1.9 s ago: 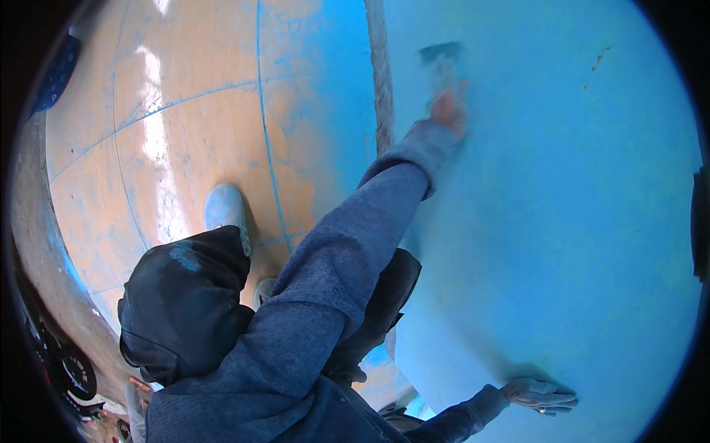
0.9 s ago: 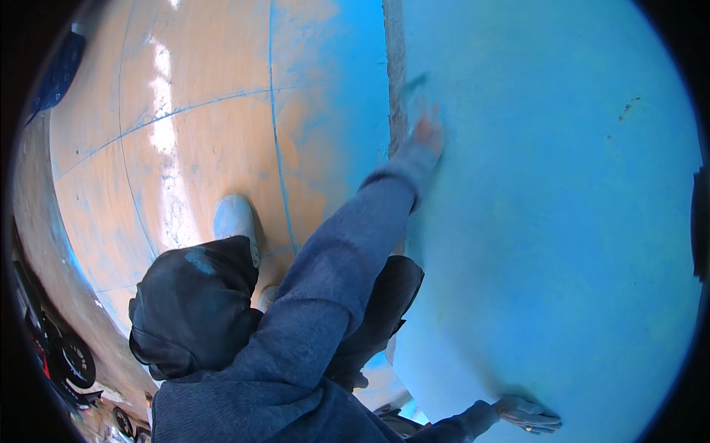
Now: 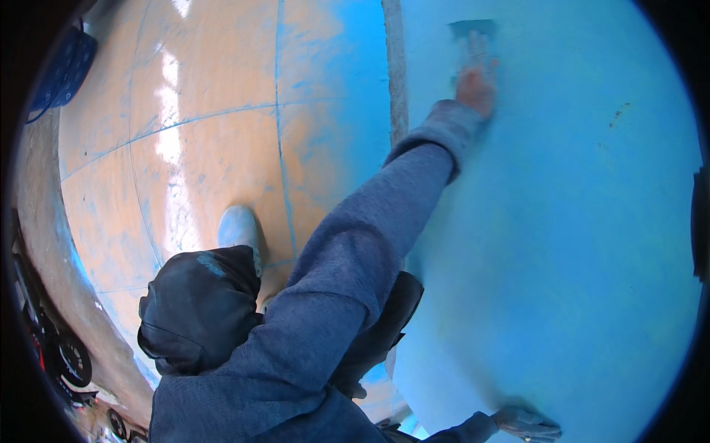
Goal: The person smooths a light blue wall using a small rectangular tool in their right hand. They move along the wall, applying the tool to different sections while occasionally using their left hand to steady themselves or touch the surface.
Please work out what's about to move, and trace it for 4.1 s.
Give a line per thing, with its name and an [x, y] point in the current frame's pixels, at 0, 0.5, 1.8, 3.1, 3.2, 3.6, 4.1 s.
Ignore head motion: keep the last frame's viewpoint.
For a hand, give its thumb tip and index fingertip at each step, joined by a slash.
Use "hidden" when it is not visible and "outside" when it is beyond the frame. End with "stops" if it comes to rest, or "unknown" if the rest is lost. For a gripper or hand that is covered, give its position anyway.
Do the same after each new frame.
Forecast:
small rectangular sanding sheet: [474, 49] [507, 19] [586, 47] [429, 144] [461, 120] [416, 118] [419, 80]
left hand: [488, 68]/[476, 40] [515, 48]/[509, 20] [607, 118]/[602, 74] [450, 148]/[434, 127] [476, 132]/[463, 104] [432, 110]/[422, 92] [431, 82]/[422, 66]

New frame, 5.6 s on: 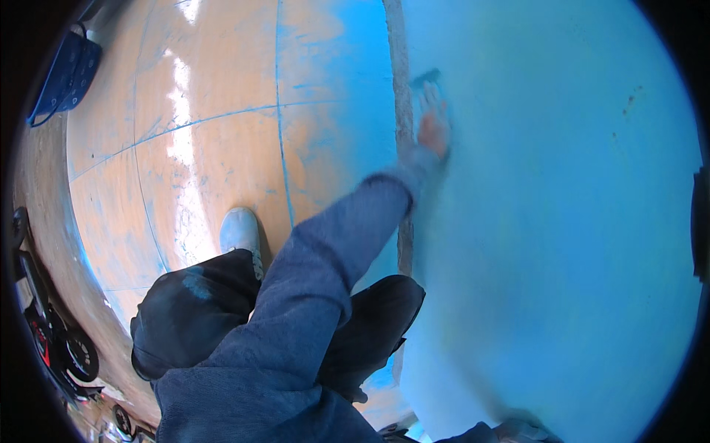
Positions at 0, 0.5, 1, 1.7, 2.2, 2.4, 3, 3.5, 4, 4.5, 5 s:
small rectangular sanding sheet: hidden [417, 114] [415, 128] [418, 148] [417, 166] [419, 156] [427, 219] [459, 221] [476, 170] [489, 115] [557, 61]
left hand: [439, 122]/[432, 104] [435, 125]/[423, 111] [431, 139]/[419, 125] unknown

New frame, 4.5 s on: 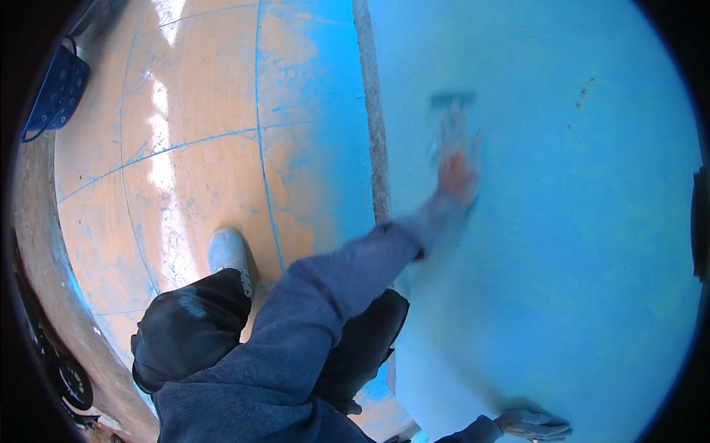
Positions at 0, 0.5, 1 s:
small rectangular sanding sheet: [453, 121] [515, 61] [495, 29]
left hand: [470, 142]/[451, 110] [532, 105]/[526, 64] [530, 68]/[513, 28]

